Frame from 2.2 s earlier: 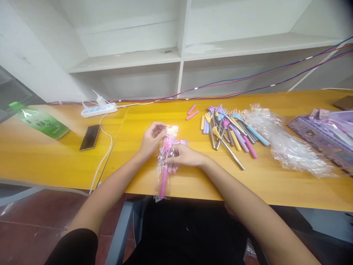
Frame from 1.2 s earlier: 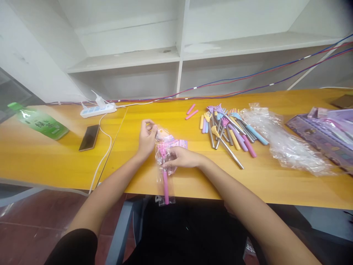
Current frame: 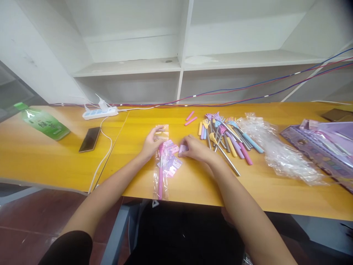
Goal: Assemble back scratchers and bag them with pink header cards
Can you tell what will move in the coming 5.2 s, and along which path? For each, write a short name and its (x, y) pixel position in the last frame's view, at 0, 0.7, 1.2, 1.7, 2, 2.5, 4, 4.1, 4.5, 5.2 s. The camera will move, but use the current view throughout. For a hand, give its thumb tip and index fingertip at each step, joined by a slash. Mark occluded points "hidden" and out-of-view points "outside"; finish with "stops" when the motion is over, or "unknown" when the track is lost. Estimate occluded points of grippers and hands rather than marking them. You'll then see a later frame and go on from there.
pink back scratcher in clear bag: (161, 167) (163, 177) (164, 179) (164, 180) (164, 180) (164, 179) (165, 182) stops
pink header card: (183, 149) (183, 135) (179, 135) (174, 140) (171, 143) (168, 146) (173, 147) stops
left hand: (165, 141)/(164, 128) (167, 142)/(172, 134) (167, 139)/(176, 136) (165, 137)/(175, 137) (165, 137)/(175, 136) (165, 137)/(174, 134) unknown
right hand: (180, 156)/(181, 146) (179, 135)/(182, 126) (179, 135)/(181, 129) (177, 138)/(174, 136) (176, 140)/(172, 137) (176, 143)/(168, 136) (175, 139)/(177, 142) (174, 140)/(176, 141) (173, 143)/(174, 146) (172, 143)/(174, 145)

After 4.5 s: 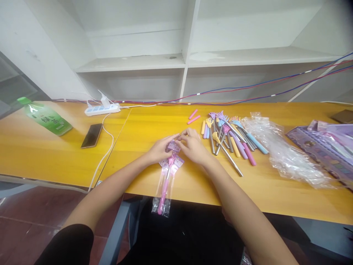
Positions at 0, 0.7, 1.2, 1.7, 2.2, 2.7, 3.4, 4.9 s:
pink back scratcher in clear bag: (166, 180) (167, 180) (167, 180) (167, 180) (169, 181) (167, 179) (170, 180) (170, 174)
pink header card: (174, 146) (174, 147) (176, 141) (184, 135) (181, 132) (175, 134) (176, 137) (172, 138)
left hand: (173, 154)/(181, 134) (173, 154)/(181, 134) (174, 153)/(179, 132) (175, 151)/(177, 130) (177, 153)/(178, 130) (165, 137)/(174, 130) (162, 135)/(176, 131) (175, 142)/(173, 139)
right hand: (175, 141)/(176, 144) (174, 141)/(176, 143) (178, 133)/(179, 136) (184, 136)/(181, 132) (182, 132)/(182, 136) (178, 134)/(181, 135) (179, 134)/(181, 135) (176, 138)/(174, 139)

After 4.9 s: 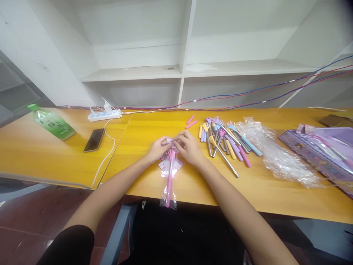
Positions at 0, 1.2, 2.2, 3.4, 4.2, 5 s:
pink back scratcher in clear bag: (170, 175) (173, 168) hidden hidden hidden hidden
yellow-claw telescopic back scratcher: (224, 157) (224, 157) (224, 157) (224, 158) (204, 138) (180, 159)
yellow handle grip: (200, 132) (200, 132) (200, 132) (200, 132) (194, 129) (164, 147)
left hand: (174, 145)/(172, 142) (167, 140)/(166, 137) (165, 139)/(166, 136) (165, 144)/(168, 143) (167, 146)/(170, 145) (164, 135)/(166, 141)
right hand: (174, 141)/(173, 142) (179, 140)/(176, 135) (282, 158)/(279, 148) (209, 138)/(216, 142) (192, 130)/(194, 131) (162, 145)/(172, 153)

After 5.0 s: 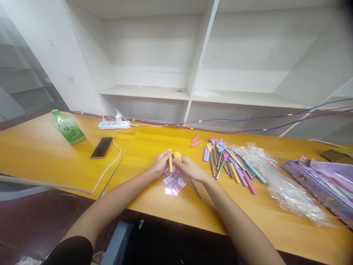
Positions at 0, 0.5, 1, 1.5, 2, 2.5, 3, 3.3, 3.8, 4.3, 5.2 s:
yellow-claw telescopic back scratcher: (189, 177) (200, 151) (197, 153) (197, 152) (198, 152) (196, 153) (192, 153) (189, 154) (187, 155) (184, 151) (185, 149)
yellow handle grip: (171, 163) (170, 154) (173, 160) (171, 158) (171, 160) (171, 160) (171, 159) (171, 160) (171, 160) (167, 155) (137, 140)
left hand: (173, 150)/(173, 157) (175, 155)/(176, 155) (177, 160)/(179, 160) (177, 159)/(177, 162) (178, 160)/(175, 166) (178, 159)/(174, 167) (178, 159)/(174, 167) (178, 159)/(174, 166) (179, 160)/(174, 167) (173, 156)/(173, 157) (147, 141)/(146, 145)
right hand: (170, 161)/(179, 169) (219, 137)/(211, 145) (213, 139)/(207, 146) (213, 140)/(206, 147) (214, 140)/(205, 149) (213, 141)/(204, 149) (206, 142)/(198, 150) (203, 143)/(195, 151) (198, 145)/(191, 154) (194, 145)/(189, 145) unknown

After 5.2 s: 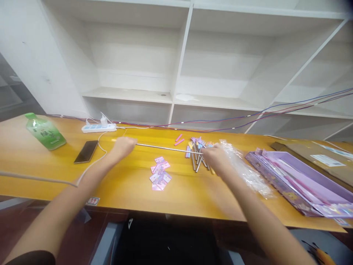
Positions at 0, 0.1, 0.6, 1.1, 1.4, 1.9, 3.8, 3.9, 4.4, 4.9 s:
yellow-claw telescopic back scratcher: (169, 149) (178, 151) (188, 161) (192, 158) (180, 151) (171, 157) (190, 161) (190, 160) (188, 151) (176, 148)
yellow handle grip: (125, 143) (112, 143) (124, 149) (124, 149) (153, 149) (153, 155) (123, 148) (123, 146) (125, 141) (159, 148)
left hand: (135, 143)/(133, 148) (125, 142)/(123, 147) (132, 151)/(131, 153) (136, 146)/(129, 151) (161, 148)/(155, 153) (167, 158)/(162, 159) (132, 150)/(125, 152) (132, 150)/(126, 151) (134, 144)/(129, 144) (164, 149)/(159, 150)

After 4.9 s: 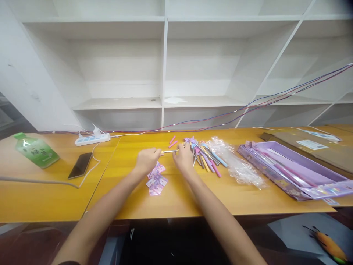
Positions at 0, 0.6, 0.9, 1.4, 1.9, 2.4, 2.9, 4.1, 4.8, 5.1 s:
yellow-claw telescopic back scratcher: (170, 152) (169, 156) (166, 150) (165, 149) (163, 148) (163, 148) (164, 148) (147, 146) (157, 146) (167, 150)
yellow handle grip: (153, 154) (151, 161) (151, 159) (154, 161) (154, 161) (154, 162) (154, 162) (146, 161) (152, 162) (158, 165)
clear plastic bag: hidden hidden hidden hidden (240, 171) (243, 153) (268, 119) (153, 137) (166, 138) (179, 141)
left hand: (158, 154)/(153, 156) (158, 160)/(156, 162) (155, 159)/(156, 158) (157, 160)/(163, 156) (157, 161)/(163, 158) (156, 161)/(163, 157) (157, 162)/(164, 158) (153, 153)/(152, 155) (160, 159)/(160, 160) (164, 164)/(165, 166)

